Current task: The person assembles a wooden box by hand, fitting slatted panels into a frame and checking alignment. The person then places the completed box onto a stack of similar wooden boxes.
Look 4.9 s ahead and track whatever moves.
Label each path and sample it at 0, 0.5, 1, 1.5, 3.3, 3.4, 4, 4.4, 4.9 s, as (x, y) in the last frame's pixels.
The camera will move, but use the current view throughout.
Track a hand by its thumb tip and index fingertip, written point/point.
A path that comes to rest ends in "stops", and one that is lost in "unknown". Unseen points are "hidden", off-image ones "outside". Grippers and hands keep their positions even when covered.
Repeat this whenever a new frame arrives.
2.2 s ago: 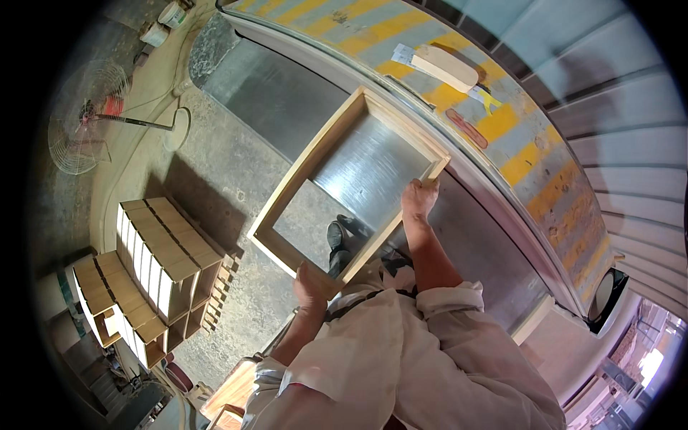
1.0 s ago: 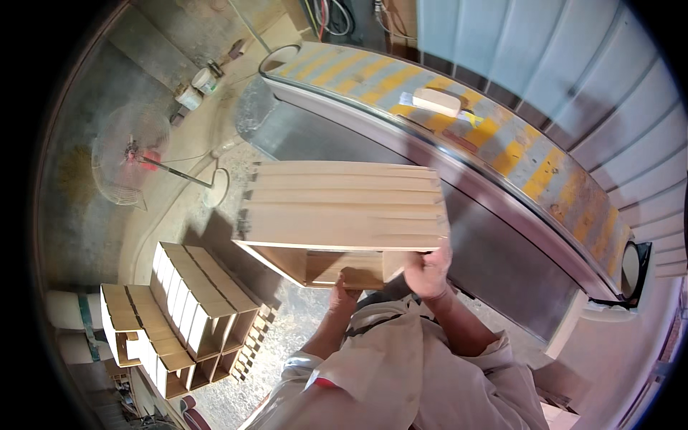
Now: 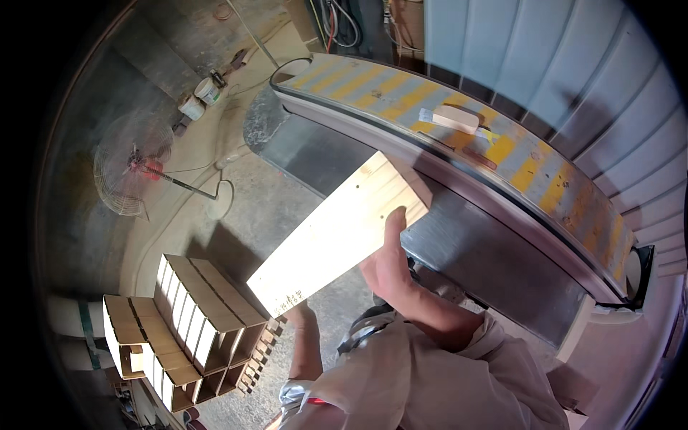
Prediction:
open wooden drawer frame: (342, 231) (357, 243) (378, 247) (395, 254) (405, 235) stops
left hand: (285, 286)/(280, 278) (300, 303)/(304, 291) (338, 312)/(343, 308) (338, 319)/(359, 313) (351, 296)/(357, 286) (349, 295)/(356, 286) (343, 298)/(350, 291) stops
right hand: (402, 213)/(365, 199) (446, 221)/(415, 204) (454, 226)/(444, 228) (449, 239)/(465, 232) (457, 218)/(468, 214) stops

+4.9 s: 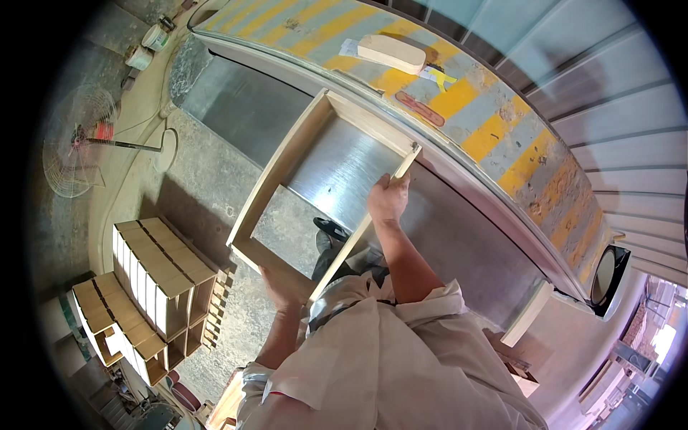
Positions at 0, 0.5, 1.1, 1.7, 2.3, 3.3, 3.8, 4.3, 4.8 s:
open wooden drawer frame: (321, 193) (321, 193) (321, 195) (322, 193) (322, 192) (322, 194) (321, 195) (321, 194) (303, 180)
left hand: (262, 268)/(269, 255) (262, 267)/(270, 255) (261, 268)/(268, 256) (259, 268)/(267, 254) (260, 269)/(266, 256) (260, 268)/(267, 256) (259, 268)/(266, 256) (258, 269)/(265, 256) (241, 256)/(253, 242)
right hand: (387, 177)/(403, 169) (388, 175)/(403, 170) (387, 176)/(403, 169) (386, 174)/(403, 169) (386, 175)/(401, 168) (385, 174)/(403, 168) (385, 175)/(403, 170) (385, 175)/(404, 169) (365, 160)/(385, 157)

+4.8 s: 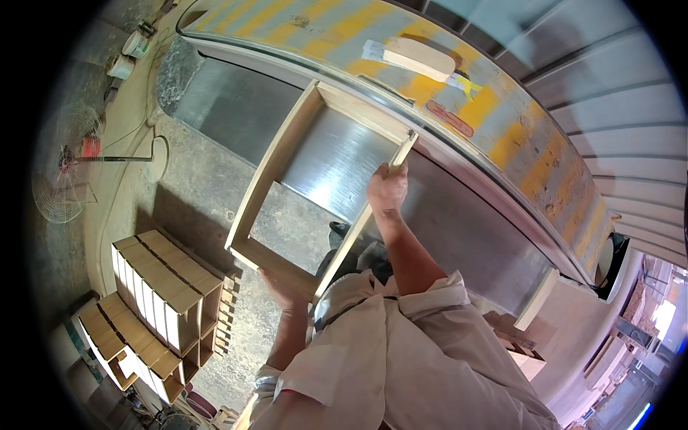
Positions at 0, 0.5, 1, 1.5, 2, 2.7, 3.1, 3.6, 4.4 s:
open wooden drawer frame: (319, 188) (292, 174) (291, 174) (293, 175) (295, 176) (302, 182) (319, 191) (332, 199) (331, 197)
left hand: (259, 271)/(269, 254) (239, 254)/(246, 239) (240, 256)/(250, 240) (240, 258)/(251, 244) (240, 256)/(253, 242) (249, 263)/(259, 250) (266, 273)/(271, 261) (278, 280)/(286, 267) (276, 279)/(283, 267)
right hand: (384, 165)/(402, 159) (355, 147)/(372, 143) (356, 146)/(372, 144) (361, 148)/(370, 147) (363, 148)/(370, 148) (370, 154)/(383, 149) (387, 165)/(399, 159) (401, 173)/(413, 166) (400, 172)/(412, 165)

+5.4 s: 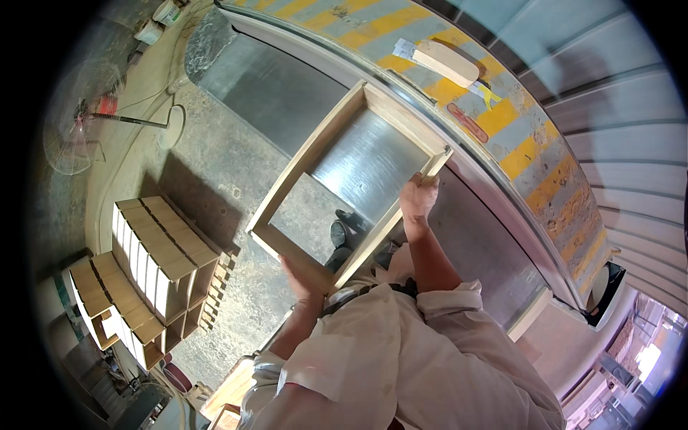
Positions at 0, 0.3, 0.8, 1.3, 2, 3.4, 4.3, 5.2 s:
open wooden drawer frame: (347, 186) (348, 186) (300, 205) (325, 219) (304, 233) (374, 240) (436, 268) (443, 266)
left hand: (281, 258)/(290, 249) (286, 254)/(296, 244) (294, 264)/(304, 256) (317, 264)/(321, 252) (301, 243)/(314, 241) (322, 303)/(322, 300) (392, 327)/(386, 320) (397, 324)/(380, 315)
right hand: (418, 175)/(430, 169) (419, 173)/(431, 166) (365, 237)/(386, 205) (391, 296)/(395, 279) (374, 307)/(380, 292) (438, 235)/(449, 227) (490, 258)/(506, 245) (495, 252)/(510, 239)

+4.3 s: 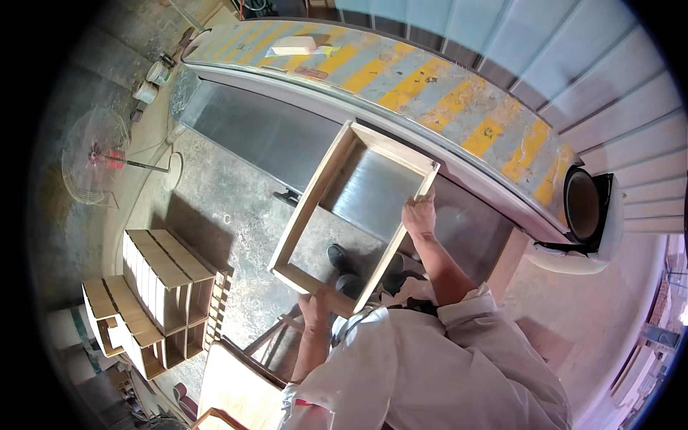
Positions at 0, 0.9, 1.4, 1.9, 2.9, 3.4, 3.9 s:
left hand: (322, 289)/(319, 284) (323, 282)/(308, 275) stops

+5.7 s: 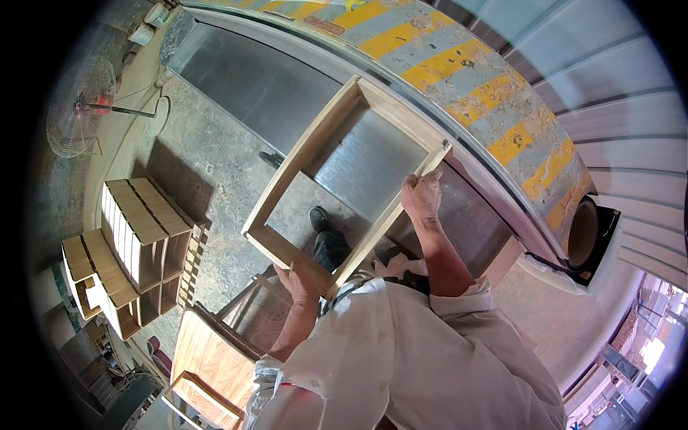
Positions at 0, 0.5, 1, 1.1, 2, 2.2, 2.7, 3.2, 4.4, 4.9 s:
open wooden drawer frame: (344, 186) (344, 186) (343, 186) (342, 186) (290, 206) (331, 219) (428, 303) (457, 368) outside outside
left hand: (295, 260)/(284, 252) (295, 259)/(286, 250) (299, 256)/(291, 250) (297, 256)/(292, 248) (281, 243)/(292, 244) (281, 242)/(290, 244) (322, 242)/(324, 234) (423, 297)/(422, 289) (458, 410)/(447, 407) outside
right hand: (413, 178)/(435, 167) (414, 178)/(435, 166) (414, 179)/(435, 166) (414, 173)/(434, 162) (333, 279)/(335, 268) (362, 297)/(368, 286) (460, 370)/(466, 358) (455, 412)/(460, 408) outside outside

